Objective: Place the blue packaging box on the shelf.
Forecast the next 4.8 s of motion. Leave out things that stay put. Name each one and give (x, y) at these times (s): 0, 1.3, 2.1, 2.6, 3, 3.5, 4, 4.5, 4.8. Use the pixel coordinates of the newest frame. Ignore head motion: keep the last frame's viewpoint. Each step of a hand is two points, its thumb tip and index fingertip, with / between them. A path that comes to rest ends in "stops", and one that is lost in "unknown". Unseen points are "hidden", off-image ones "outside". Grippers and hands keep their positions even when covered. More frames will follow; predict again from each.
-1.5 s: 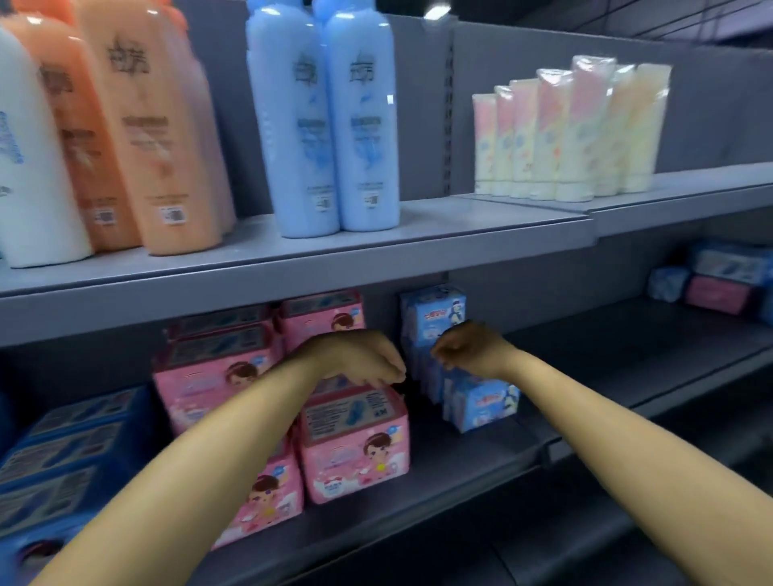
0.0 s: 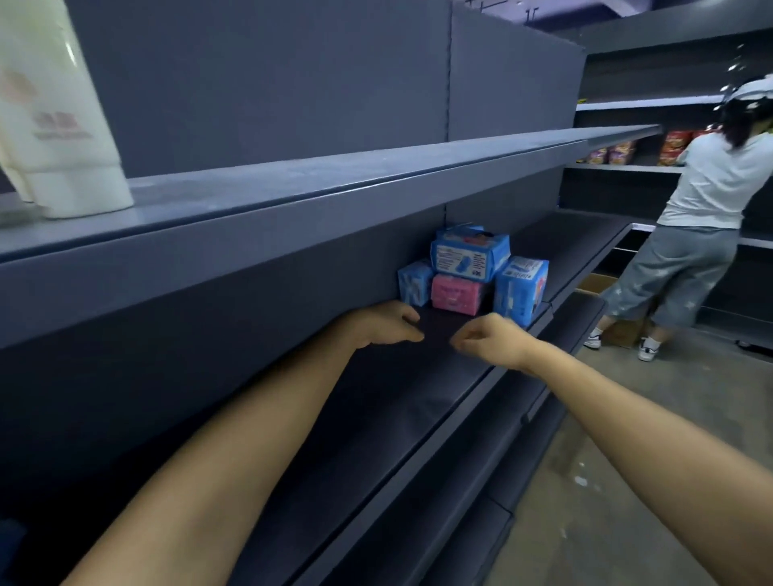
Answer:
blue sanitary pad pack with cartoon girl: (469, 255) (471, 262) (415, 249) (327, 297) (210, 400) outside hidden hidden hidden
left hand: (425, 335)/(417, 315) (464, 234)/(436, 237) (391, 216)/(394, 217) (300, 325)/(290, 270) (186, 431)/(127, 355) outside unknown
right hand: (457, 344)/(449, 343) (481, 233)/(497, 240) (428, 237)/(417, 246) (349, 277)/(341, 294) (248, 310)/(226, 362) outside unknown

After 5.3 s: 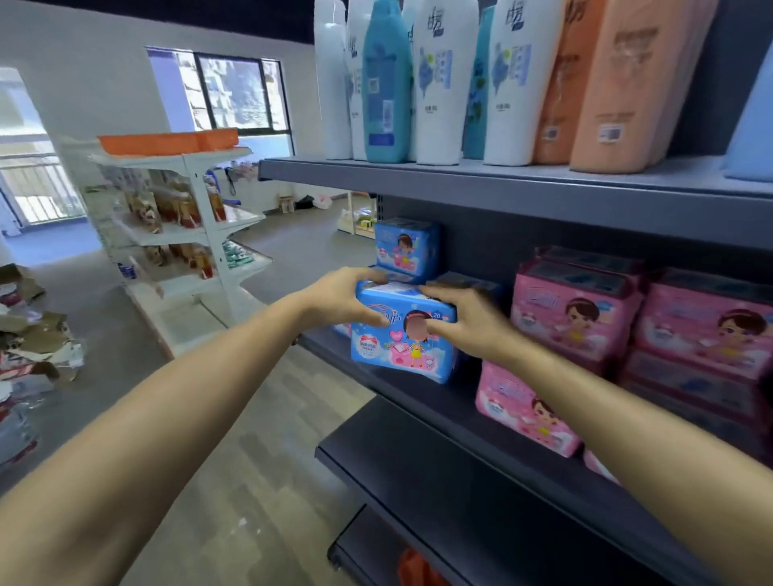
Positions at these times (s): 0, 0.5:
blue sanitary pad pack with cartoon girl: (403, 329) (416, 276)
left hand: (388, 321)/(388, 284) (403, 257)/(407, 238)
right hand: (417, 320)/(419, 300) (418, 270)/(426, 260)

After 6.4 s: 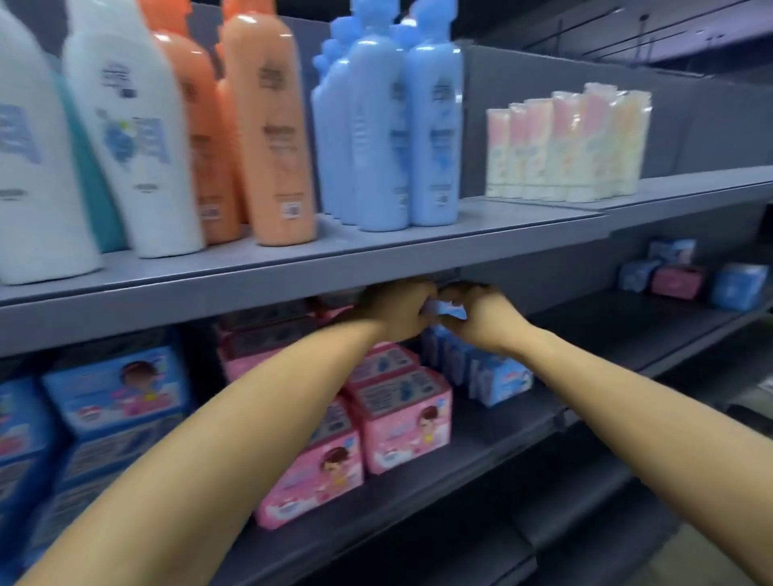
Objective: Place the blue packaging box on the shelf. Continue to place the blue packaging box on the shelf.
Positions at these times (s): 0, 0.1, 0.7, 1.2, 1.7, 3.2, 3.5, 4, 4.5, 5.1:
blue sanitary pad pack with cartoon girl: (738, 286) (738, 286) (738, 286) (738, 286) (738, 286) (726, 294) (727, 292) (715, 282) (671, 265) (625, 303)
right hand: (436, 313)/(441, 303) (481, 324)/(482, 318) (636, 339)/(630, 330) (655, 315)/(650, 310) (700, 303)/(695, 298) (730, 264)/(710, 259) (723, 266)/(703, 265) (705, 246)/(695, 252) (675, 238)/(651, 248) (655, 312)/(617, 272)

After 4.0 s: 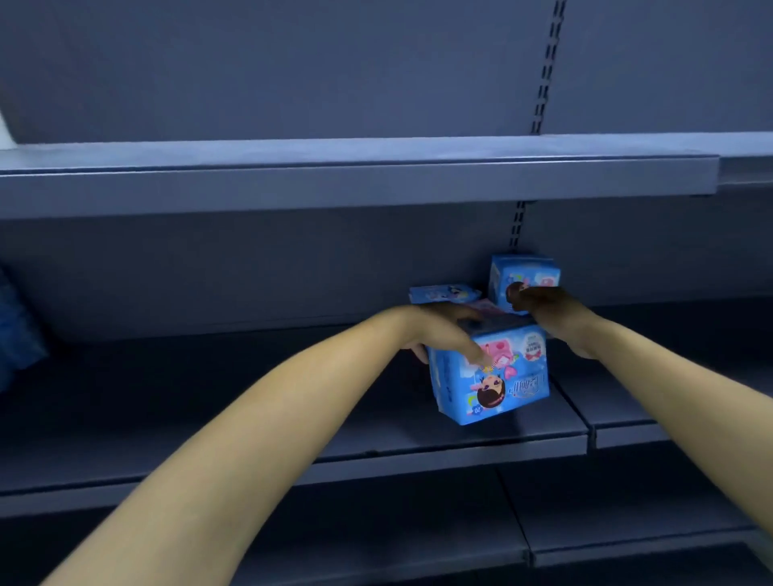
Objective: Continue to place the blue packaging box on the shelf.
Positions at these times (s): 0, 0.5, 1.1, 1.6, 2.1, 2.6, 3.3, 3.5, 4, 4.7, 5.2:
blue sanitary pad pack with cartoon girl: (490, 369) (290, 322) outside outside outside outside outside outside outside outside outside
left hand: (489, 361)/(480, 315) (280, 324)/(284, 316) outside outside outside outside outside outside outside outside outside
right hand: (509, 293)/(504, 300) (321, 268)/(345, 276) outside outside outside outside outside outside outside outside outside

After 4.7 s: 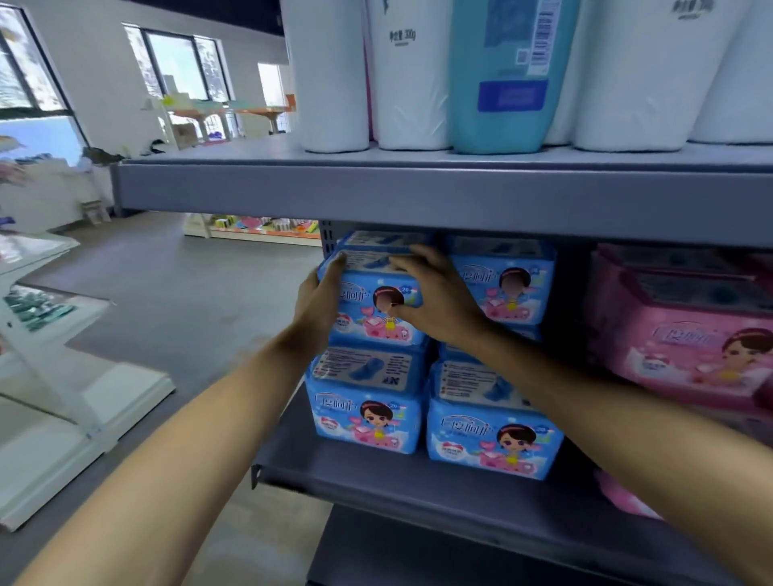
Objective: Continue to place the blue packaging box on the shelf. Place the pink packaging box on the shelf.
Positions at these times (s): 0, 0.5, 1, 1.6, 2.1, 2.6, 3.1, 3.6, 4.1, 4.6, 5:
blue sanitary pad pack with cartoon girl: (373, 297) (372, 297) (372, 298) (372, 296) (371, 299) (371, 299) (373, 298) (390, 285) hidden hidden hidden
left hand: (342, 258)/(347, 271) (331, 246)/(363, 270) (341, 249)/(365, 274) (350, 256)/(345, 252) (355, 252)/(354, 255) (357, 240)/(358, 252) (355, 235)/(352, 247) (589, 228)/(564, 230) outside outside outside
right hand: (388, 308)/(394, 255) (384, 313)/(410, 292) (385, 313)/(401, 287) (380, 297)/(394, 254) (380, 304)/(394, 247) (379, 292)/(401, 246) (381, 301)/(395, 242) (600, 271)/(584, 258) outside outside outside

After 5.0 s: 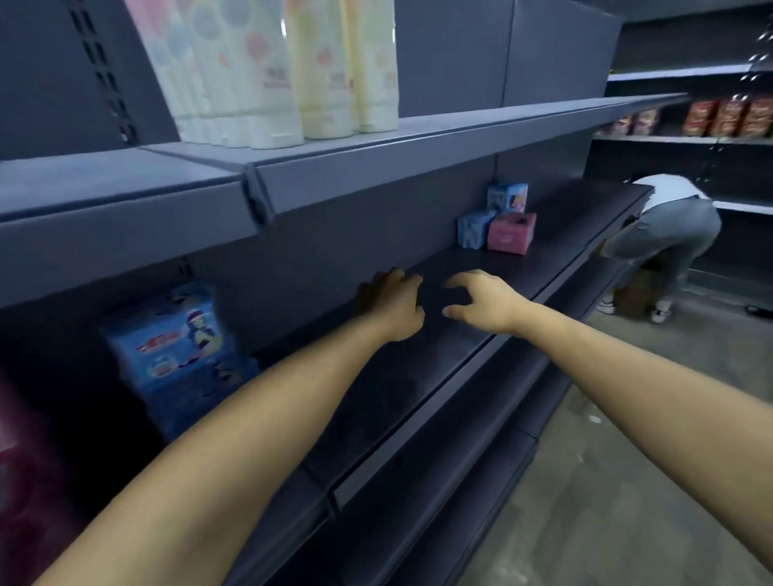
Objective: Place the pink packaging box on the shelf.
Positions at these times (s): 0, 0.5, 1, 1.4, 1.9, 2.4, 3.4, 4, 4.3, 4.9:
pink sanitary pad pack with cartoon girl: (511, 232) (511, 232) (511, 232) (513, 230) (511, 235) (519, 236) (494, 223) (437, 224) (403, 247) (382, 308)
left hand: (420, 301)/(417, 272) (464, 276)/(453, 248) (501, 242)/(475, 221) (511, 233)/(489, 224) (514, 228)/(501, 226) (519, 229)/(510, 238) (470, 198)/(480, 213) (418, 212)/(421, 230) (384, 269)/(345, 220) (378, 304)/(334, 274)
right hand: (443, 309)/(446, 280) (477, 280)/(479, 260) (515, 235)/(518, 220) (518, 221)/(528, 229) (512, 221)/(516, 232) (515, 225)/(517, 224) (511, 232)/(506, 190) (454, 215)/(445, 215) (438, 227)/(416, 246) (410, 251)/(389, 283)

